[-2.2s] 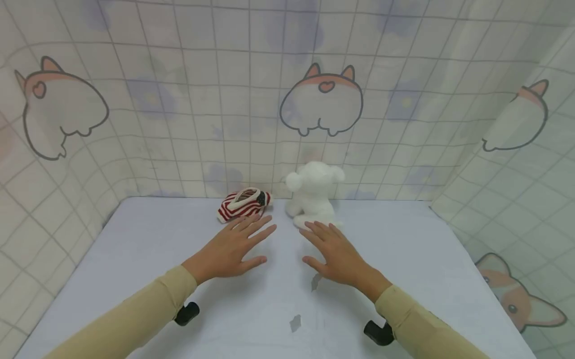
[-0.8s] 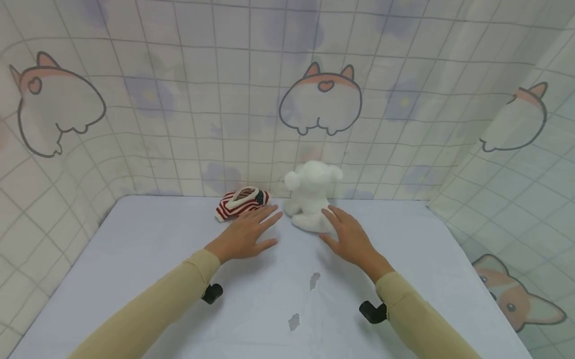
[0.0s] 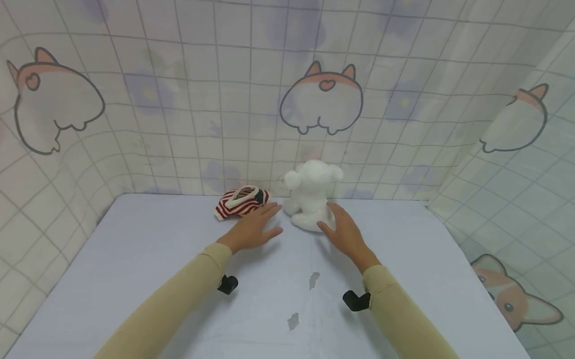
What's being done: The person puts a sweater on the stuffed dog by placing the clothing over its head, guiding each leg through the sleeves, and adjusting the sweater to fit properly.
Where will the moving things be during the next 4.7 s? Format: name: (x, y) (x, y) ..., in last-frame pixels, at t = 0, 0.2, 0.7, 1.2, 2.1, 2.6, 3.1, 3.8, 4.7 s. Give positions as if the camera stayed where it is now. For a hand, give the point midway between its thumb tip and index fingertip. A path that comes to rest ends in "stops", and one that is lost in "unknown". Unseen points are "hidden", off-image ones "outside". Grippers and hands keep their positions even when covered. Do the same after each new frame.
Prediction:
white stuffed dog: (313, 193) (313, 193) (312, 193) (311, 194) (305, 197) (301, 198) (303, 201) (309, 195) (307, 196)
right hand: (321, 211) (320, 209) (317, 207) (318, 206) (313, 209) (308, 211) (310, 212) (311, 207) (313, 202)

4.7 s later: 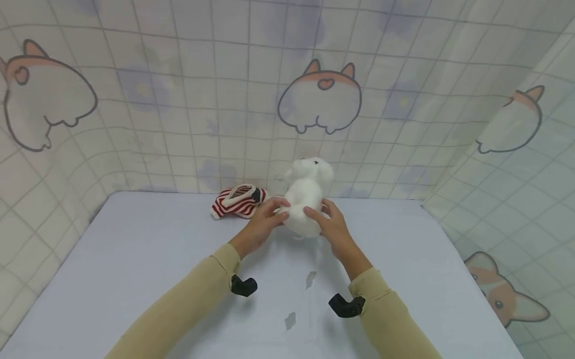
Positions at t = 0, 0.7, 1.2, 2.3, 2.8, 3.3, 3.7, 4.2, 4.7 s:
left hand: (288, 209) (288, 204) (287, 210) (288, 208) (288, 205) (281, 208) (266, 205) (240, 200) (237, 203)
right hand: (311, 202) (309, 205) (311, 209) (312, 215) (312, 211) (313, 217) (304, 225) (291, 228) (285, 229)

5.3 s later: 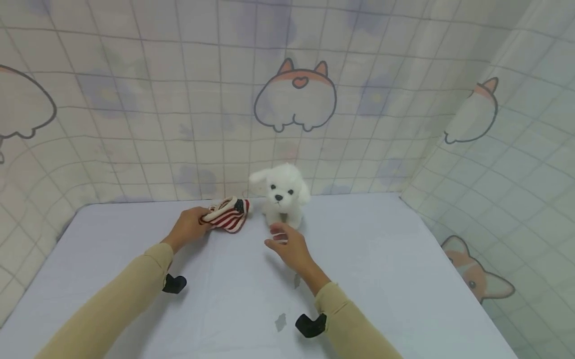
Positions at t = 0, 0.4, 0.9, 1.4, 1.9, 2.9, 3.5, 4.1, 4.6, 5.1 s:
red and white striped sweater: (227, 214) (238, 227) (248, 241) (251, 250) (249, 251) (263, 244) (277, 219) (279, 205) stops
left hand: (215, 217) (224, 229) (232, 240) (237, 244) (239, 240) (254, 232) (264, 211) (264, 197) (272, 186) (272, 191)
right hand: (269, 231) (268, 228) (264, 223) (255, 231) (253, 239) (278, 242) (297, 217) (295, 195) (292, 192) (291, 192)

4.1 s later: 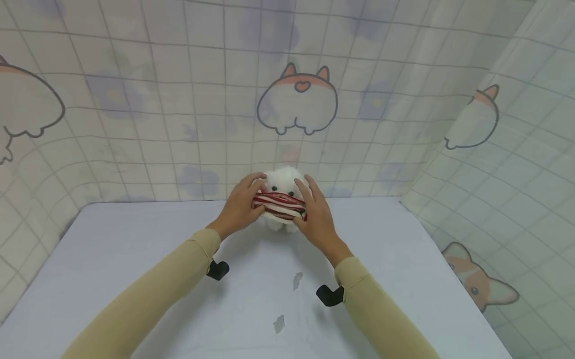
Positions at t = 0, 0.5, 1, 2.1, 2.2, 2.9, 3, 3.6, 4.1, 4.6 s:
white stuffed dog: (282, 191) (283, 190) (283, 194) (287, 219) (288, 218) (281, 217) (280, 217) (285, 212) (283, 204) (281, 204)
red and white striped sweater: (279, 206) (281, 203) (282, 205) (287, 204) (287, 202) (281, 199) (279, 197) (265, 222) (280, 220) (277, 218)
left hand: (265, 198) (273, 188) (273, 192) (278, 208) (277, 206) (272, 202) (271, 202) (271, 203) (263, 214) (270, 220)
right hand: (295, 197) (292, 193) (292, 194) (302, 206) (302, 205) (293, 204) (290, 204) (299, 206) (309, 198) (291, 179)

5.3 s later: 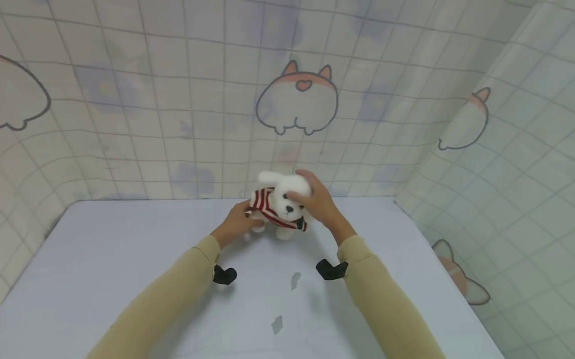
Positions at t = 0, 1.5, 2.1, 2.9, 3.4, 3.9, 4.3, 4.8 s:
white stuffed dog: (283, 204) (277, 242) stops
red and white striped sweater: (272, 214) (272, 239) (270, 239) (265, 241) (263, 240) (262, 239) (262, 241) (258, 234)
left hand: (263, 211) (262, 214) (258, 213) (255, 220) (261, 218) (268, 217) (269, 214) (249, 216)
right hand: (291, 181) (290, 210) (285, 214) (277, 223) (273, 223) (270, 220) (272, 223) (284, 215)

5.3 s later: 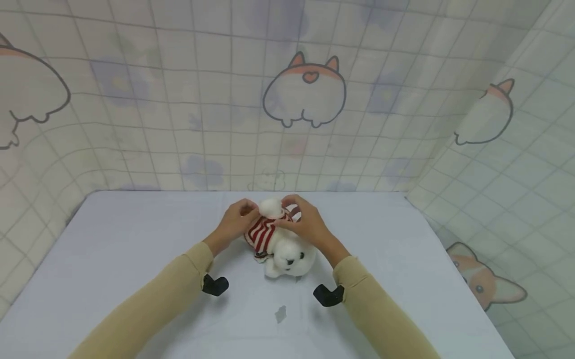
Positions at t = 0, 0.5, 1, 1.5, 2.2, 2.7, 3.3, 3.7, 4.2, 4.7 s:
white stuffed dog: (281, 240) (279, 241) (270, 237) (259, 242) (263, 245) (259, 248) (256, 249) stops
red and white striped sweater: (262, 234) (260, 234) (254, 227) (263, 224) (277, 235) (271, 240) stops
left hand: (260, 209) (248, 223) (244, 208) (266, 196) (257, 208) (254, 214) (253, 230) (249, 230) (252, 227) (258, 228)
right hand: (279, 210) (275, 212) (272, 202) (282, 218) (289, 240) (288, 236) (283, 229) stops

